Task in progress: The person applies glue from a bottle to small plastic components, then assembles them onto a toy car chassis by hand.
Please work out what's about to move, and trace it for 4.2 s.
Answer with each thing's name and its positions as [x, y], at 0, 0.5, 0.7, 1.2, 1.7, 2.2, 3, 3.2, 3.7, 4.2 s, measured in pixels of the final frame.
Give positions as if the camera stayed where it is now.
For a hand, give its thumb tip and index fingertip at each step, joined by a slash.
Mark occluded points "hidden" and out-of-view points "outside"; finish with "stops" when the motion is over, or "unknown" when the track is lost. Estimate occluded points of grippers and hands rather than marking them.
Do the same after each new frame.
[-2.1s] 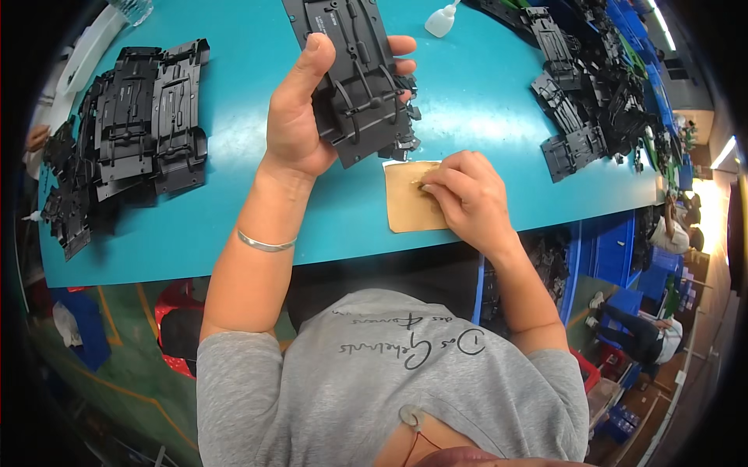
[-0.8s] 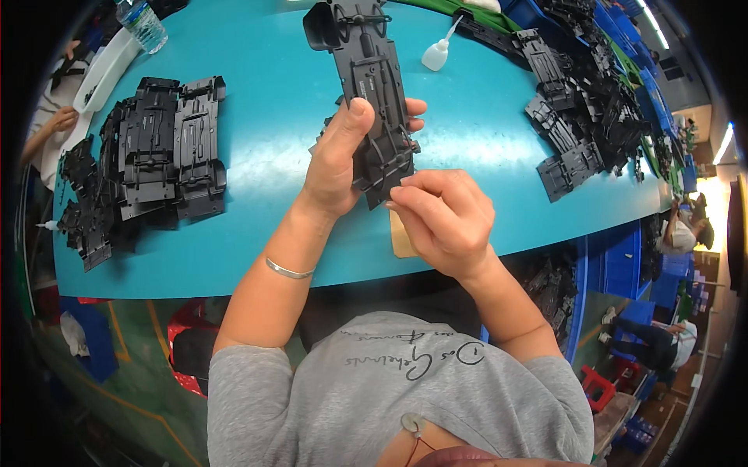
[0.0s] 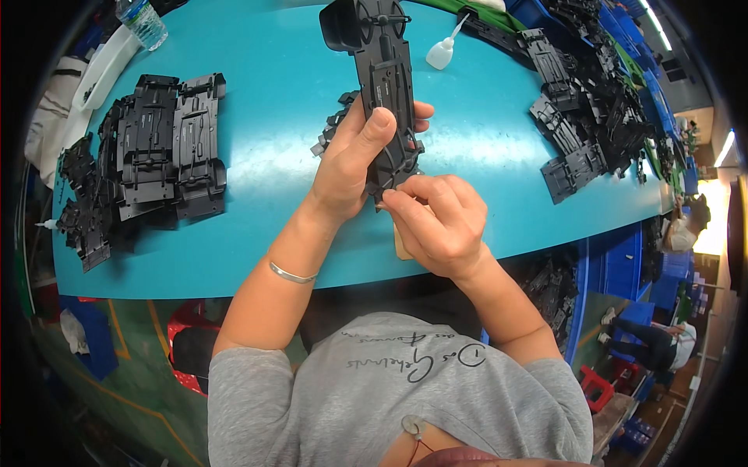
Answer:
black toy car chassis: [383, 91] [340, 80] [333, 80] [348, 84] [353, 85] [353, 88] [362, 97] [362, 97] [358, 90] [357, 91]
small black plastic component: hidden hidden [415, 122] [434, 133] [426, 158] [443, 194] [423, 216] [423, 216] [427, 210] [463, 179]
left hand: [383, 103]/[412, 99] [325, 82]/[383, 77] [309, 77]/[380, 73] [326, 78]/[393, 81] [332, 80]/[397, 87] [335, 78]/[399, 85] [339, 80]/[401, 88] [339, 81]/[401, 86] [331, 81]/[404, 87] [325, 88]/[398, 88]
right hand: [393, 200]/[395, 192] [428, 150]/[431, 133] [423, 126]/[419, 113] [439, 134]/[441, 132] [436, 157]/[433, 150] [445, 194]/[443, 187] [438, 216]/[439, 213] [445, 227]/[438, 218] [437, 216]/[441, 205] [470, 178]/[464, 179]

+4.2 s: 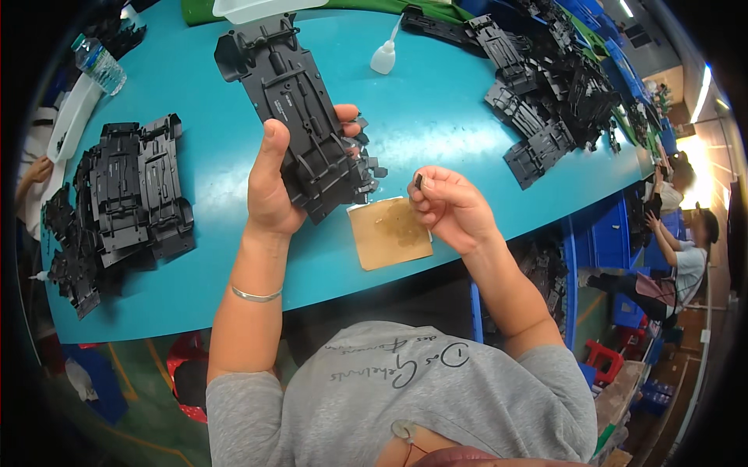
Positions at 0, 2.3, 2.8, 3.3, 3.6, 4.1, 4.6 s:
black toy car chassis: [294, 114] [72, 223] hidden hidden hidden hidden hidden
black toy car chassis: [539, 154] [530, 163] [393, 141] [271, 98] [274, 99] [285, 108] [296, 118]
small black plastic component: hidden hidden hidden [353, 113] [379, 120] [402, 209] [386, 223]
left hand: [260, 118]/[338, 103] [60, 205]/[64, 198] [294, 147]/[339, 115] [241, 105]/[275, 67] [247, 103]/[286, 72] unknown
right hand: [426, 179]/[419, 180] [525, 159]/[531, 151] [390, 184]/[386, 164] [360, 117]/[358, 108] [383, 123]/[380, 119] [410, 205]/[407, 199] [399, 217]/[401, 217]

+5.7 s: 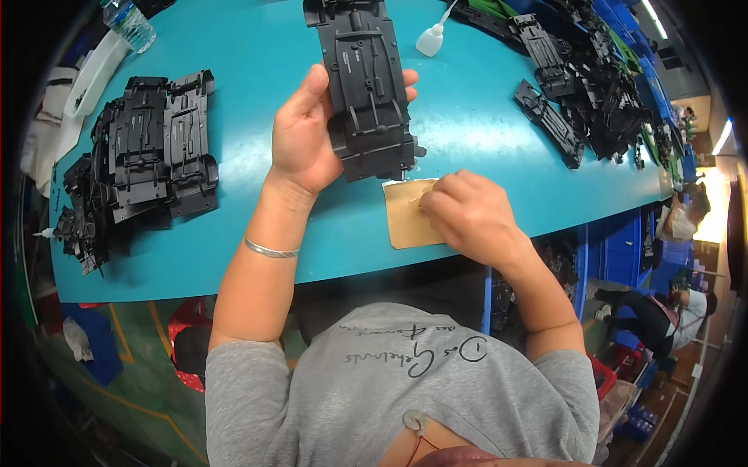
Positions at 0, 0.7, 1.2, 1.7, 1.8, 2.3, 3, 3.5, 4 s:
black toy car chassis: [365, 79] [364, 87] [366, 80] [368, 79] [370, 79] [330, 70] [332, 72] [333, 73] [342, 81]
small black plastic component: [421, 205] [449, 167] [384, 184] [374, 188] [374, 189] hidden hidden hidden hidden
small black plastic component: hidden hidden hidden hidden hidden hidden [417, 117] [429, 141] [426, 197]
left hand: [316, 58]/[386, 57] [325, 67]/[384, 62] [337, 69]/[381, 57] [344, 75]/[381, 53] [346, 76]/[382, 52] [299, 63]/[347, 45] unknown
right hand: [437, 208]/[438, 205] [456, 167]/[447, 169] [396, 182]/[401, 176] [394, 184]/[389, 175] [393, 184]/[387, 176] [417, 137]/[417, 121] [422, 117]/[425, 118] [438, 138]/[432, 136] [437, 200]/[430, 193]

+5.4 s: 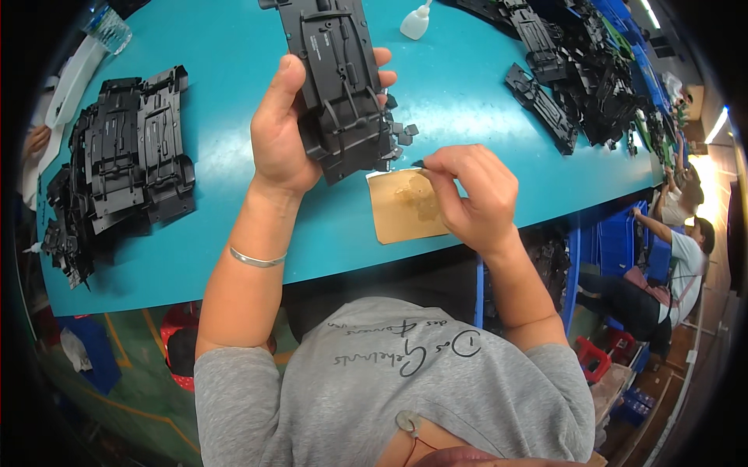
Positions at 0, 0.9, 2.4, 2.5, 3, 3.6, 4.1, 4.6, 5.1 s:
black toy car chassis: [541, 107] [541, 107] [534, 108] [537, 105] [338, 48] [317, 58] [333, 64] [324, 76] [341, 55]
small black plastic component: [418, 165] [393, 153] hidden hidden hidden hidden hidden hidden hidden
small black plastic component: hidden hidden hidden hidden hidden [430, 153] [406, 194] [406, 196] [460, 114]
left hand: [285, 49]/[359, 40] [298, 62]/[371, 46] unknown
right hand: [430, 168]/[432, 166] [404, 154]/[409, 150] [517, 114]/[531, 78] [515, 113]/[530, 73] [432, 98]/[422, 78] [438, 162]/[439, 157] [423, 197]/[419, 192] [422, 192]/[419, 191] [462, 116]/[452, 118]

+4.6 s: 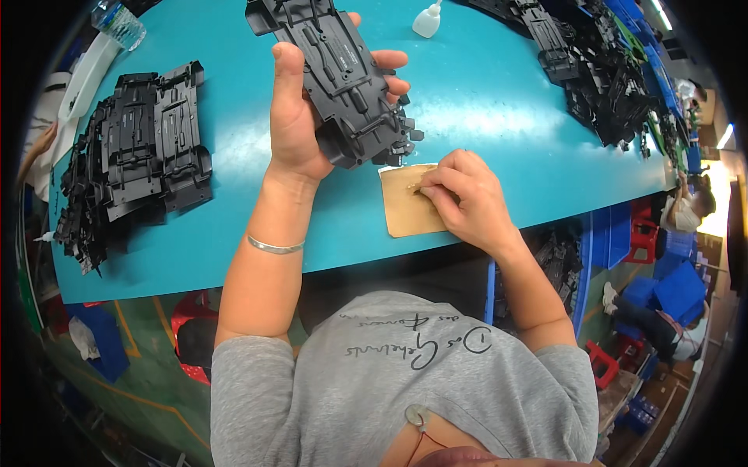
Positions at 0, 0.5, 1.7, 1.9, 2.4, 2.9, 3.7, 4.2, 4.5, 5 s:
black toy car chassis: [333, 70] [336, 55] [390, 62] [387, 64] [383, 60] [391, 51] [317, 31] [329, 32] [340, 34] [352, 45]
small black plastic component: [417, 190] [470, 110] [498, 124] [396, 176] [390, 178] [384, 177] hidden hidden hidden hidden
small black plastic component: hidden hidden hidden hidden hidden hidden [400, 96] [423, 107] [439, 120] [442, 162]
left hand: [270, 46]/[359, 22] [369, 89]/[362, 34] [356, 78]/[405, 59] [352, 75]/[401, 59] [359, 78]/[392, 52] [377, 86]/[386, 45] [292, 58]/[342, 27] [291, 57]/[347, 29] [294, 56]/[343, 29] [298, 58]/[351, 31]
right hand: [433, 187]/[430, 186] [473, 113]/[463, 114] [506, 118]/[515, 113] [409, 175]/[416, 166] [402, 173]/[407, 166] [402, 176]/[402, 168] [407, 96]/[413, 99] [426, 102]/[420, 98] [442, 112]/[429, 105] [445, 162]/[441, 155]

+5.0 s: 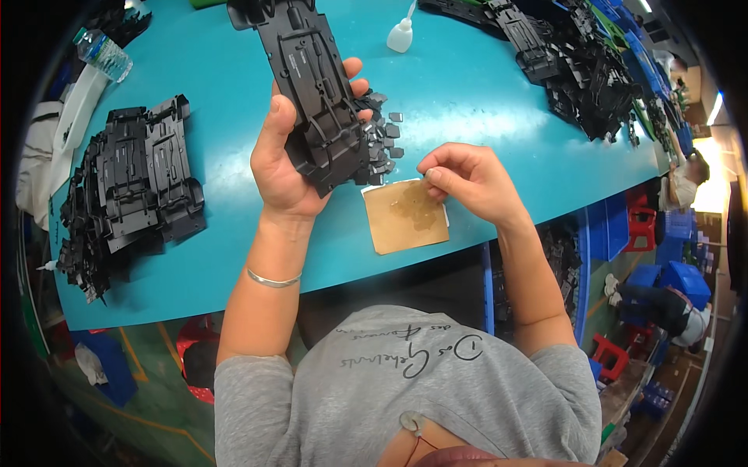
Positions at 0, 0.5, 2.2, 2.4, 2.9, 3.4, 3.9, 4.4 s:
black toy car chassis: [311, 84] hidden [323, 94] [324, 89] [334, 90] [339, 90] [327, 86] [98, 178]
small black plastic component: [424, 176] [403, 207] [403, 209] [412, 169] [394, 162] [391, 165] hidden hidden
right hand: [427, 176]/[423, 169] [416, 204]/[412, 200] [422, 209]/[424, 208] [426, 174]/[426, 170] [414, 170]/[409, 161] [411, 174]/[405, 163] [404, 168]/[405, 158] [399, 119]/[395, 111]

